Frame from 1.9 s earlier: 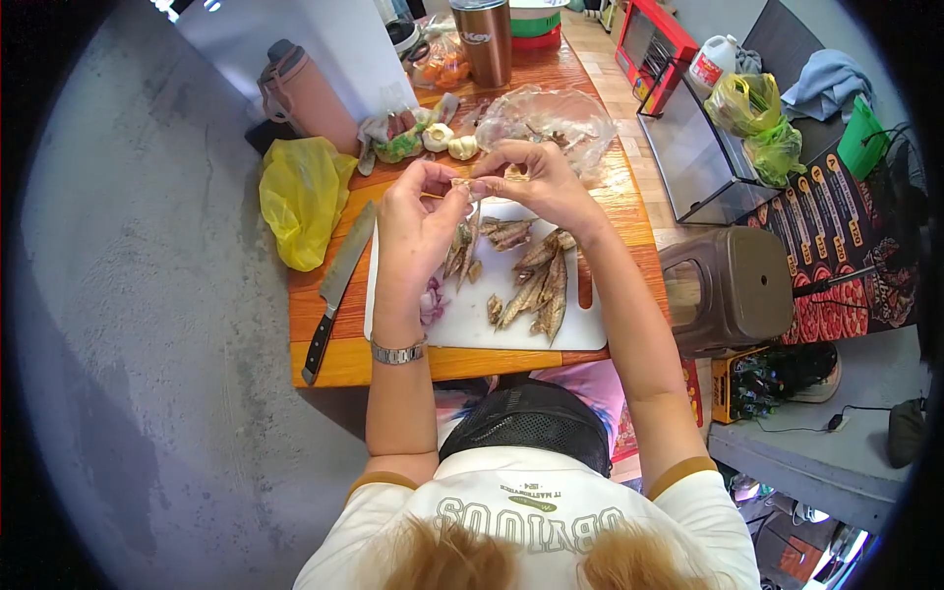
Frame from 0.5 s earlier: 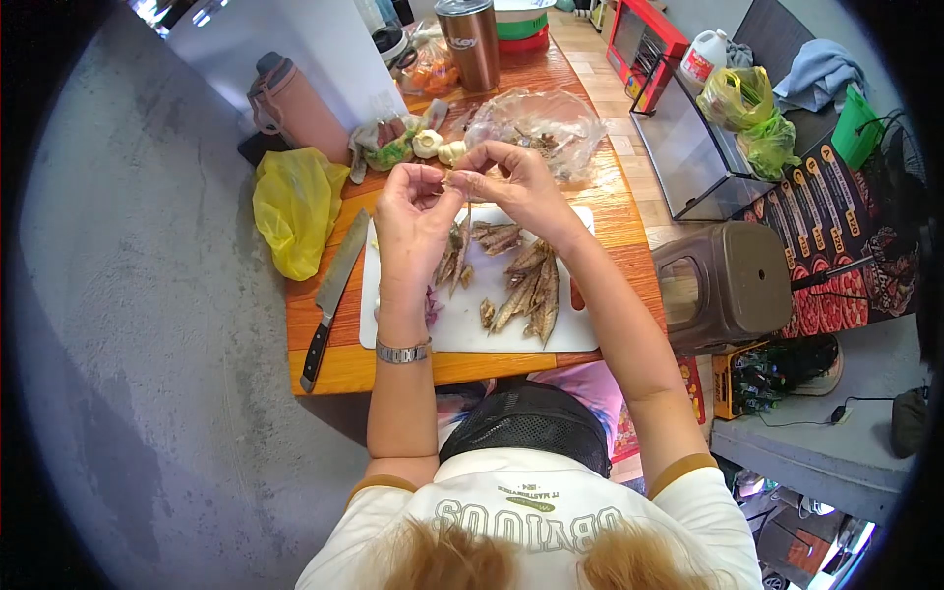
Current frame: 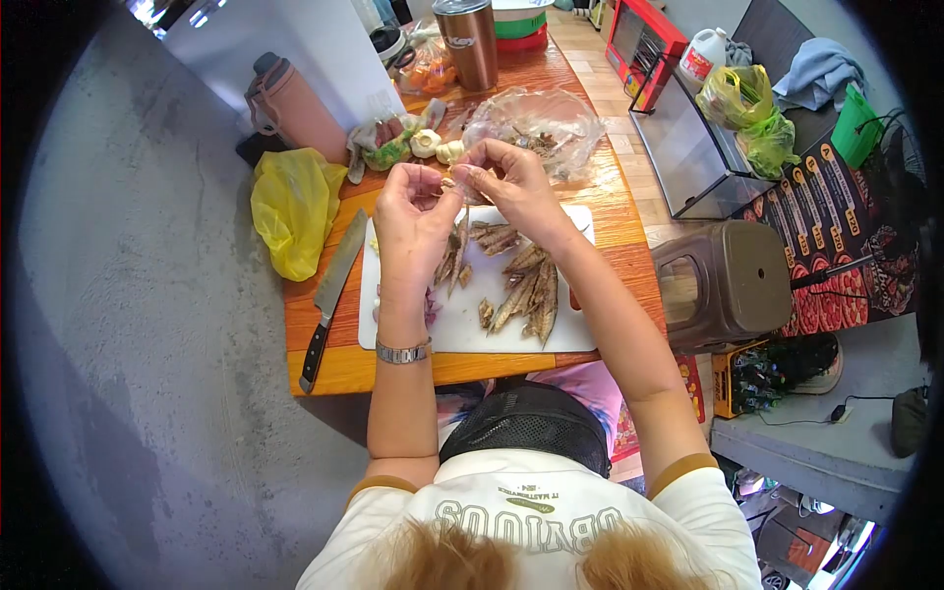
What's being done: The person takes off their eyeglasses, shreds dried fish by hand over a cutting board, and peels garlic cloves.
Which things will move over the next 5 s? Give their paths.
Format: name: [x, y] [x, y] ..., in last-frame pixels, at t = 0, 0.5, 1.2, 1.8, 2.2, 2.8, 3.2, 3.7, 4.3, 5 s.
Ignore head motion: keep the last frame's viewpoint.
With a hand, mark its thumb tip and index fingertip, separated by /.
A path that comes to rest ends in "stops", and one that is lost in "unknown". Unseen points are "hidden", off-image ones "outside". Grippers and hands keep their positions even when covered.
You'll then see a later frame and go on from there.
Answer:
left hand: [459, 187]/[439, 179] [453, 184]/[443, 178] [453, 181]/[446, 181] [436, 176]/[430, 173] [430, 176]/[423, 174] [442, 179]/[427, 172] [448, 178]/[434, 174] [460, 184]/[448, 177] stops
right hand: [458, 169]/[462, 174] [454, 175]/[453, 175] [453, 170]/[455, 172] [457, 164]/[458, 164] [485, 162]/[489, 147] [531, 137]/[531, 134] [466, 163]/[467, 161] [466, 170]/[470, 161] [465, 174]/[467, 162] [472, 172]/[469, 162]

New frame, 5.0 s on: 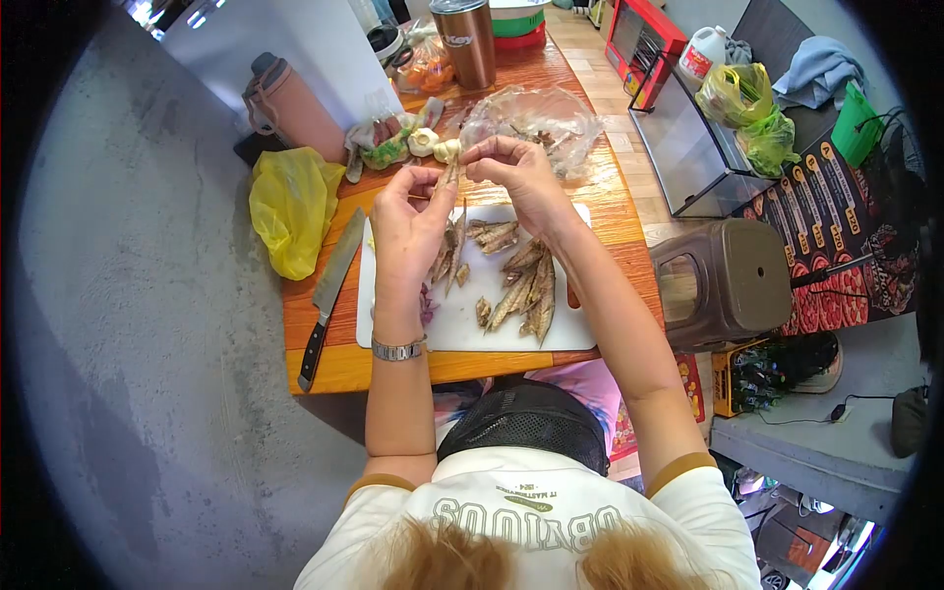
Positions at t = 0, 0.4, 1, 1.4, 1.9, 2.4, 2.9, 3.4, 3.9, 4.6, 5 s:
slender dried fish strip: [451, 173] [453, 172] [443, 212] [423, 195] [437, 208] [455, 261] stops
broad dried fish piece: [497, 236] [497, 236] [497, 236] [497, 236] [497, 236] [497, 236] [492, 246] [493, 208] [473, 195] [443, 166] [441, 168]
left hand: [456, 180]/[446, 179] [457, 181]/[447, 181] [441, 215]/[432, 209] [417, 202]/[431, 182] [425, 208]/[432, 199] [442, 255]/[435, 252] [465, 240]/[456, 232] [488, 226]/[479, 224] [469, 206]/[469, 210] [451, 181]/[452, 183] [449, 175]/[451, 169]
right hand: [469, 170]/[466, 160] [464, 170]/[464, 167] [544, 136]/[543, 124] [539, 140]/[528, 127] [494, 196]/[488, 183] [512, 241]/[503, 221] [513, 244]/[501, 227] [497, 210]/[490, 184] [532, 134]/[543, 136] [467, 163]/[465, 161] [460, 167]/[459, 162]

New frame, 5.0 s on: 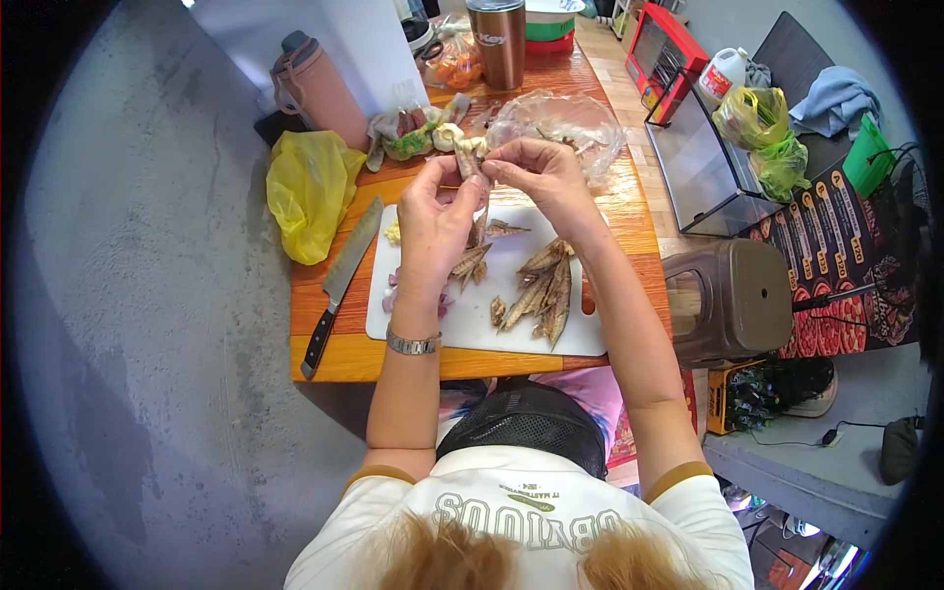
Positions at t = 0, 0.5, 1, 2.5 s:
broad dried fish piece: [470, 164] [502, 177] [501, 181] [492, 191]
left hand: [479, 172]/[480, 166] [469, 190]/[478, 172] [481, 199]/[483, 173] [457, 198]/[466, 182]
right hand: [489, 165]/[487, 160] [496, 203]/[483, 175] [491, 209]/[481, 175] [481, 204]/[468, 176]

